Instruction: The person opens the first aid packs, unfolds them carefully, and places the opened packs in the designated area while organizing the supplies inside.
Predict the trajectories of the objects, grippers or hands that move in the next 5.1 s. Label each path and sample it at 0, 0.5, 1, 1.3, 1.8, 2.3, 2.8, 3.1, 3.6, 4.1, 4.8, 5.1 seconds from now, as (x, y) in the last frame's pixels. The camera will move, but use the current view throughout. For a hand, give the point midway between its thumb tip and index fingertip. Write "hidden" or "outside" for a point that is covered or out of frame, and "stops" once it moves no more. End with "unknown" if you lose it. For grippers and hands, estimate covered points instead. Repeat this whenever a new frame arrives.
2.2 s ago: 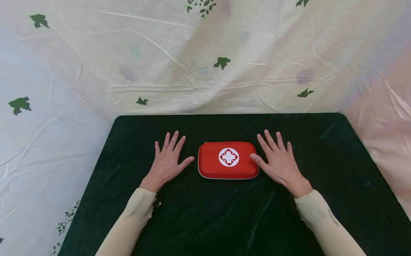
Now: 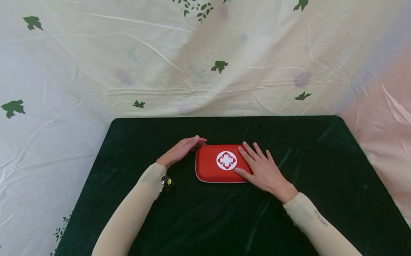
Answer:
left hand: (204, 139) (201, 142) (201, 148) (201, 148) (200, 147) (198, 148) (197, 149) (195, 150) (194, 152) (193, 152) (193, 155) (193, 157)

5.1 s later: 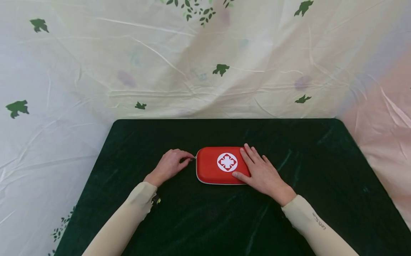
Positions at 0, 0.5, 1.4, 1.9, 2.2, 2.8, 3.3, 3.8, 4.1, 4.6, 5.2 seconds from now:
left hand: (192, 159) (193, 162) (193, 166) (193, 168) (192, 169) (192, 172) (193, 174) (194, 175) (193, 177) (193, 179) (194, 181)

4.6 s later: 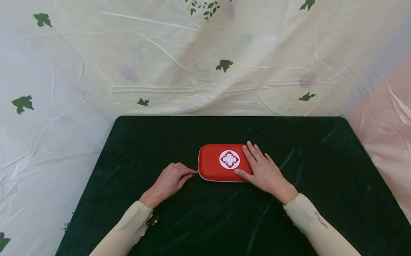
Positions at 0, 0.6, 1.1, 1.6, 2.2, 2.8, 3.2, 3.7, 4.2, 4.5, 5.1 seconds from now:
left hand: (195, 175) (196, 177) (197, 180) (197, 181) (200, 185) (203, 184) (203, 181) (203, 178) (200, 160) (202, 151) (205, 146)

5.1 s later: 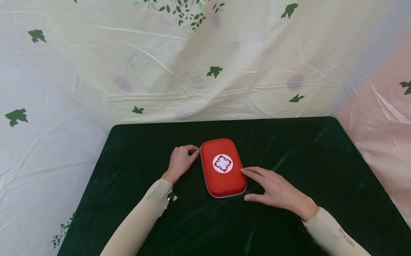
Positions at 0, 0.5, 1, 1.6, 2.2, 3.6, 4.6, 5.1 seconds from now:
left hand: (200, 150) (199, 152) (198, 151) (197, 155) (197, 158) (197, 162) (197, 165) (197, 166)
right hand: (243, 184) (230, 170) stops

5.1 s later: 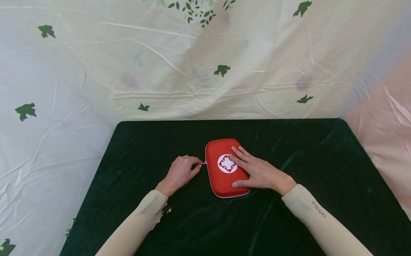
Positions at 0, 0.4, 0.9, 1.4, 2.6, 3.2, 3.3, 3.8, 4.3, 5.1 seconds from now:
left hand: (202, 165) (203, 167) (202, 168) (203, 170) (203, 173) (203, 175) (204, 176) (204, 177) (204, 179) (205, 184)

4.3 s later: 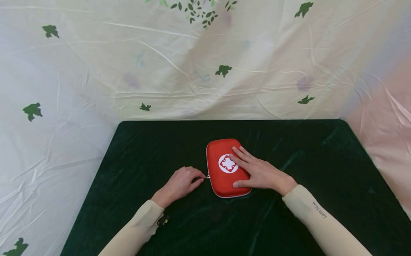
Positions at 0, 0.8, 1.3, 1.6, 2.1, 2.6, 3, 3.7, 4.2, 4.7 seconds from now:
left hand: (205, 179) (206, 183) (206, 186) (207, 188) (208, 191) (209, 194) (208, 190) (203, 178) (202, 170) (204, 157)

